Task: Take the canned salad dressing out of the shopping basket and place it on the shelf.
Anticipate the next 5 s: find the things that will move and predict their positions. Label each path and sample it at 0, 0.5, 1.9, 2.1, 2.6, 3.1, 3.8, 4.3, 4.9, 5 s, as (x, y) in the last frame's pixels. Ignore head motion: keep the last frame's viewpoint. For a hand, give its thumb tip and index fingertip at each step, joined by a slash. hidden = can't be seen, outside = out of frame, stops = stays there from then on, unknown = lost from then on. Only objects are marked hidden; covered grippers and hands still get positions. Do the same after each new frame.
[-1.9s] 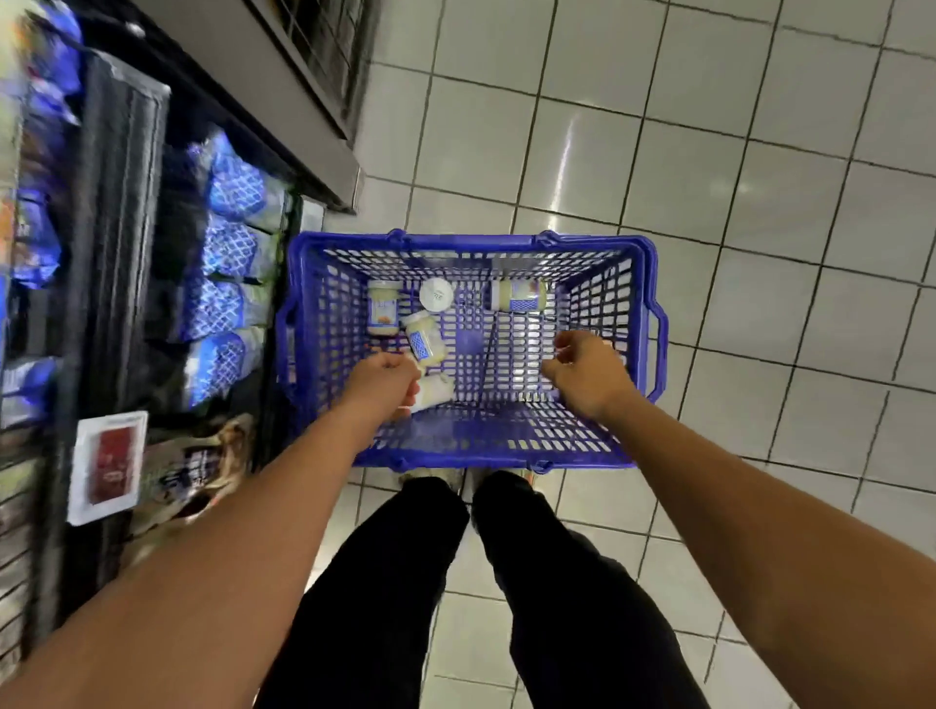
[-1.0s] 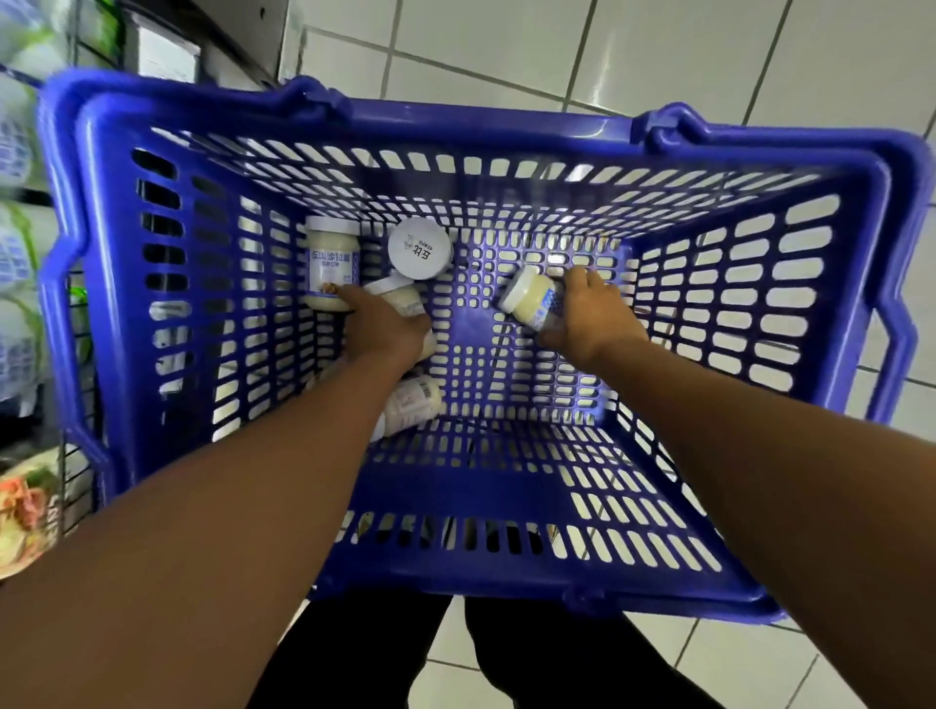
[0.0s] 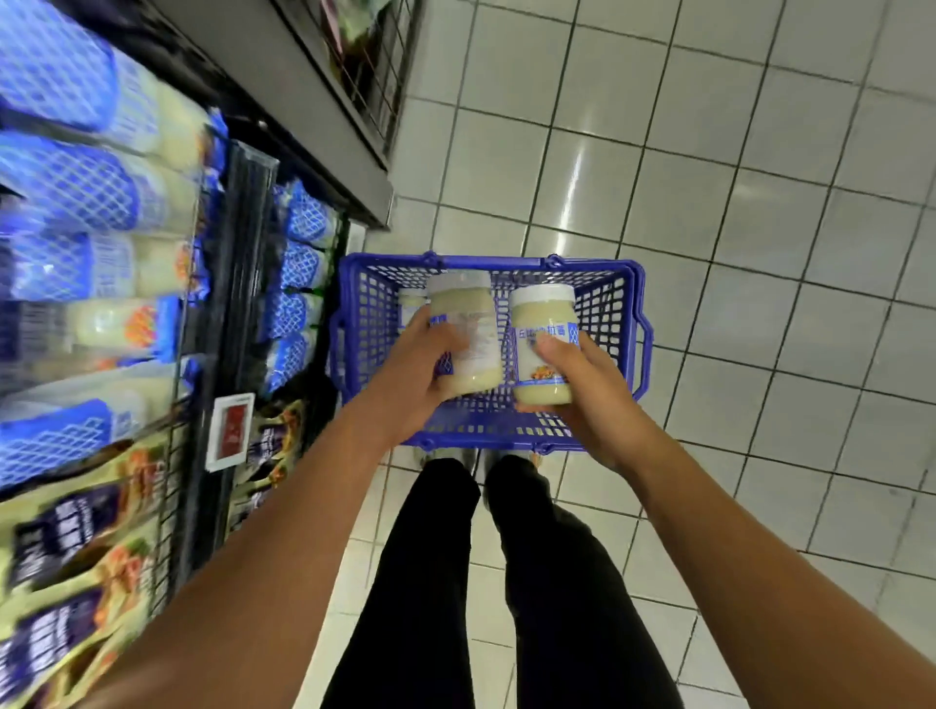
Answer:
white-lidded salad dressing jar: (465, 333) (384, 443) hidden hidden hidden hidden hidden hidden hidden hidden
white-lidded salad dressing jar: (544, 345) (685, 426) hidden hidden hidden hidden hidden hidden hidden hidden
left hand: (475, 341)/(475, 314) (524, 478)/(472, 352) unknown
right hand: (531, 342)/(522, 337) (633, 463)/(547, 398) unknown

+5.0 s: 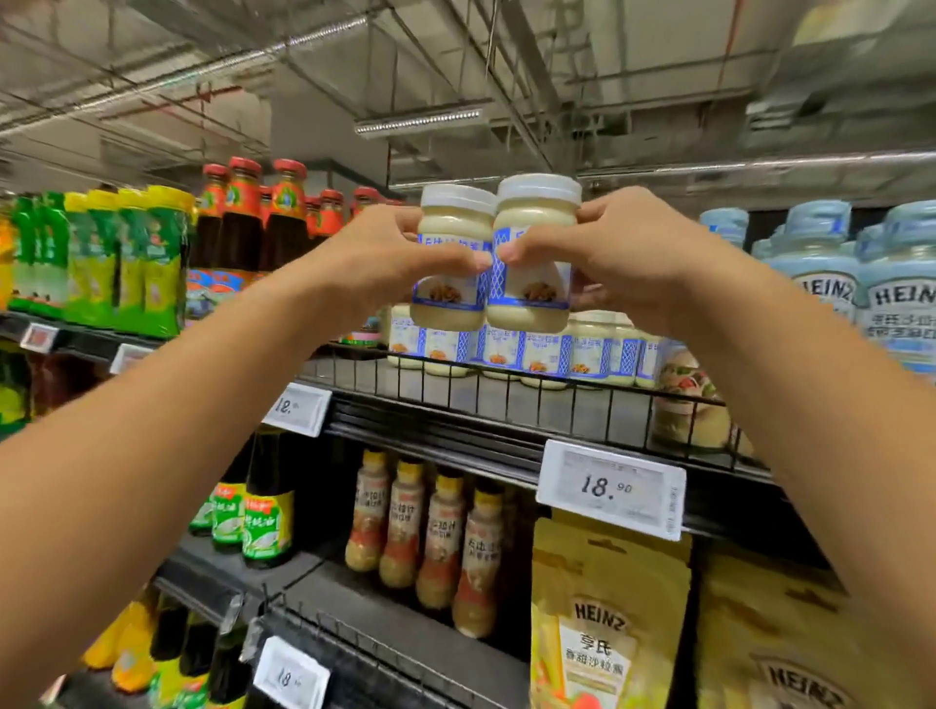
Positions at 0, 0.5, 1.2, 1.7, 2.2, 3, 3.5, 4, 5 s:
white-lidded salad dressing jar: (453, 259) (479, 330) (481, 345) (493, 345) (494, 344) (461, 352) (461, 352) hidden hidden
white-lidded salad dressing jar: (534, 253) (533, 333) (529, 351) (529, 348) (527, 348) (518, 351) (518, 351) hidden hidden
left hand: (482, 270)/(485, 254) (496, 343)/(488, 327) (476, 348)/(494, 300) (484, 344)/(498, 301) (485, 344)/(499, 304) (511, 299)/(513, 286) (666, 448)/(680, 428) outside unknown
right hand: (495, 256)/(511, 260) (500, 337)/(548, 331) (517, 356)/(537, 301) (522, 355)/(534, 305) (520, 354)/(536, 308) (498, 345)/(506, 328) (722, 492)/(731, 471) unknown

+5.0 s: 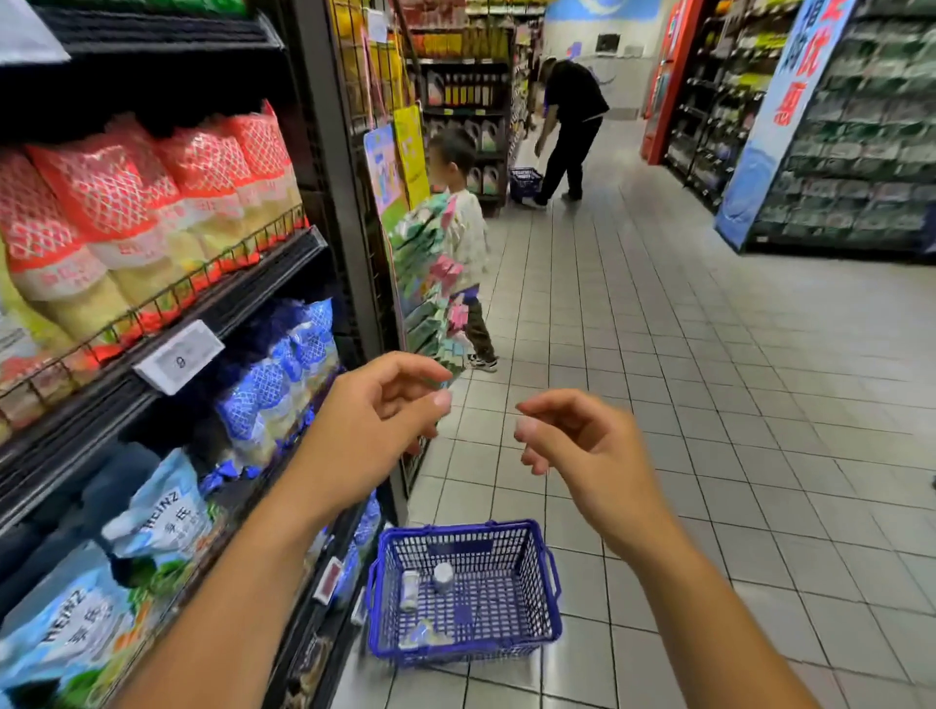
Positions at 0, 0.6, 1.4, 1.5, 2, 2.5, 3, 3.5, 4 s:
white-lidded salad dressing jar: (415, 636) (415, 636) (415, 636) (415, 636) (415, 636) (417, 628) (428, 613) (445, 569) (441, 523)
white-lidded salad dressing jar: (437, 642) (437, 642) (437, 642) (437, 642) (437, 642) (429, 652) (452, 622) (477, 581) (479, 521)
left hand: (449, 398)/(451, 382) (396, 382)/(399, 372) (430, 515)/(431, 510) (428, 539)/(430, 536) (422, 624)/(415, 621) (426, 635)/(418, 634) (438, 607)/(433, 611) (451, 579)/(437, 559) (440, 520)/(439, 509)
right hand: (517, 422)/(516, 411) (461, 394)/(458, 390) (467, 509)/(465, 515) (468, 533)/(467, 540) (455, 630)/(453, 621) (440, 658)/(431, 637) (450, 639)/(456, 625) (472, 590)/(473, 586) (473, 526)/(473, 527)

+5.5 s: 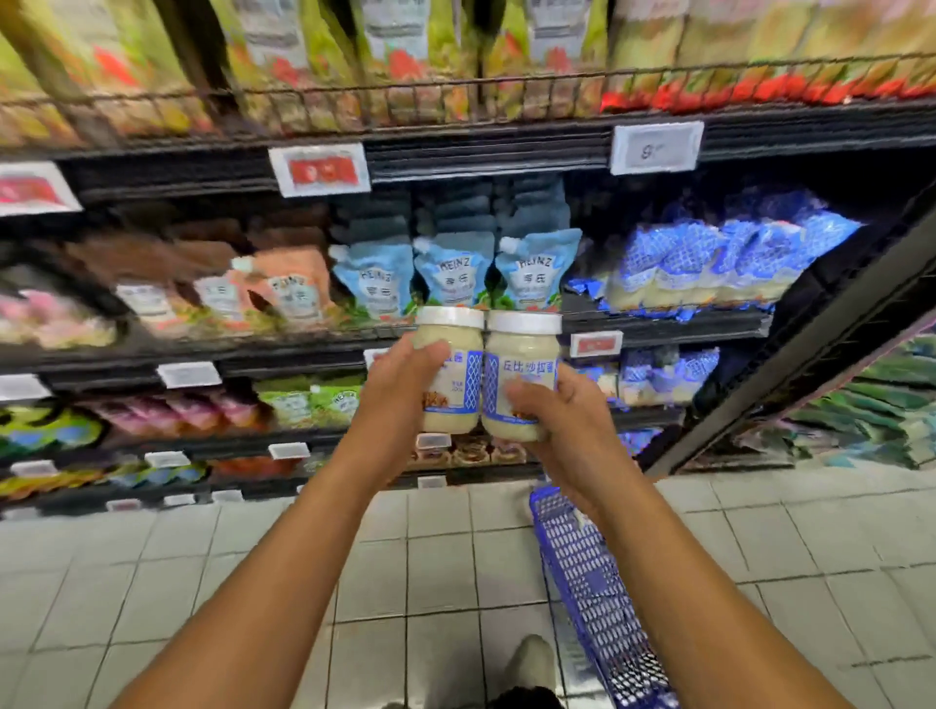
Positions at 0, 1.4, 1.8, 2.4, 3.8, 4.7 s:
white-lidded salad dressing jar: (448, 368) outside hidden hidden outside outside
white-lidded salad dressing jar: (521, 374) outside outside hidden outside outside
left hand: (445, 350)/(460, 347) outside unknown
right hand: (506, 390)/(495, 369) outside unknown

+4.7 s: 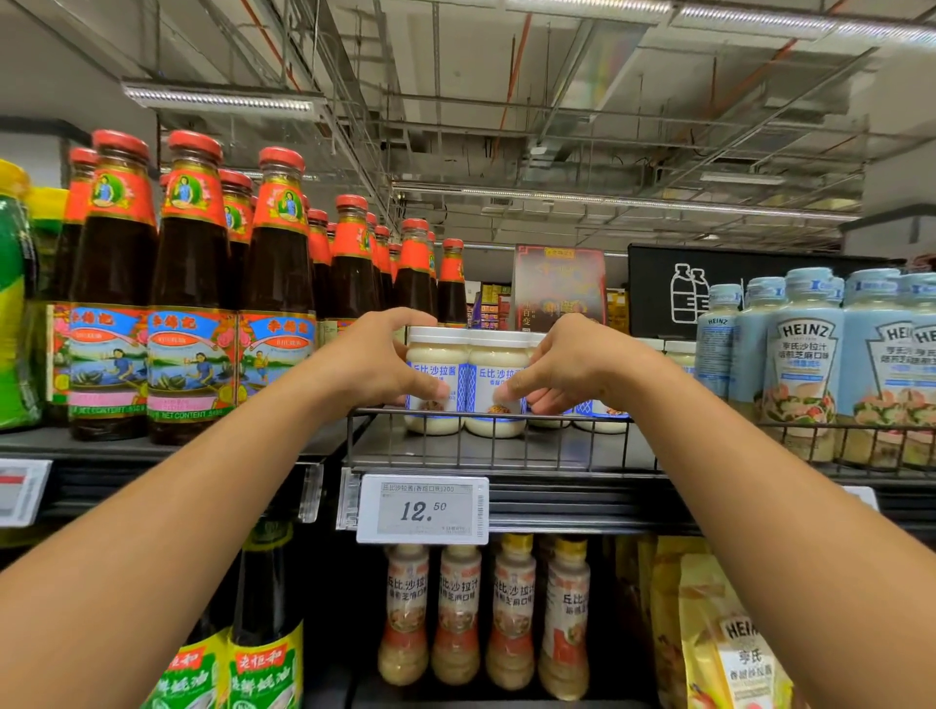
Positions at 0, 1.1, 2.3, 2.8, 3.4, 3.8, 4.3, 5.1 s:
left hand: (444, 402)/(443, 330) (601, 365)/(603, 337) unknown
right hand: (492, 397)/(526, 390) (619, 416)/(629, 400) unknown

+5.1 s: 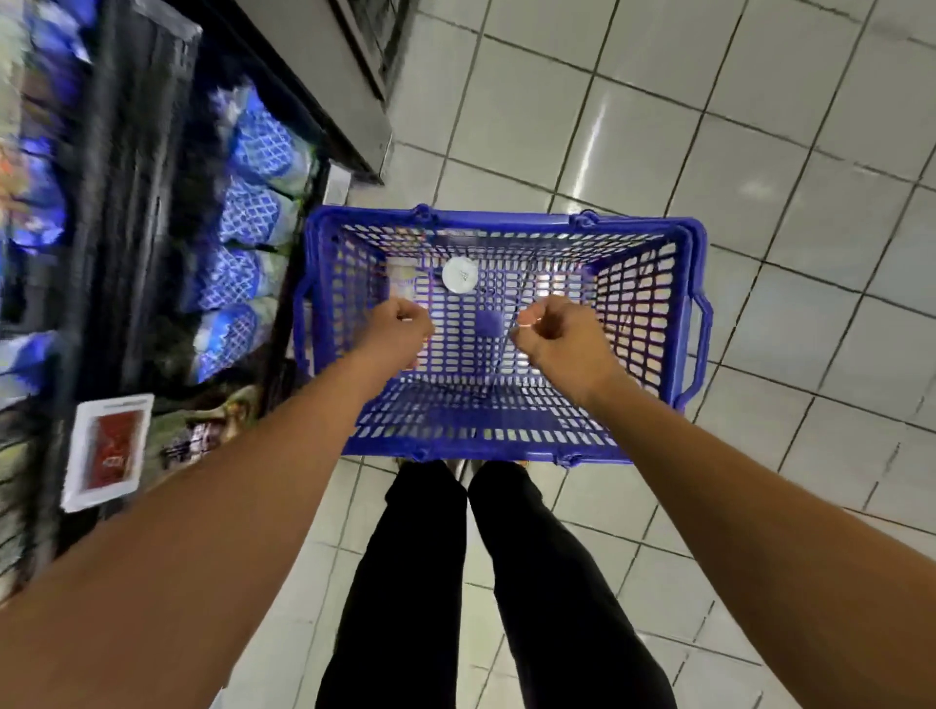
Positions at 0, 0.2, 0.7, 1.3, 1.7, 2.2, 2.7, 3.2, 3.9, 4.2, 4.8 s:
white-lidded salad dressing jar: (402, 281) (402, 281) (402, 281) (442, 301) (455, 307) (513, 261) hidden hidden hidden hidden hidden
white-lidded salad dressing jar: (459, 275) (459, 275) (459, 275) (478, 299) (499, 316) (594, 309) hidden hidden hidden hidden hidden
left hand: (428, 324)/(427, 320) (422, 305)/(412, 298) (422, 291)/(383, 260) (455, 302)/(429, 280) (460, 305)/(453, 289) (518, 269)/(522, 236) unknown
right hand: (516, 333)/(522, 327) (491, 315)/(501, 304) (456, 308)/(474, 261) (464, 309)/(482, 289) (488, 317)/(495, 306) (589, 302)/(563, 292) unknown

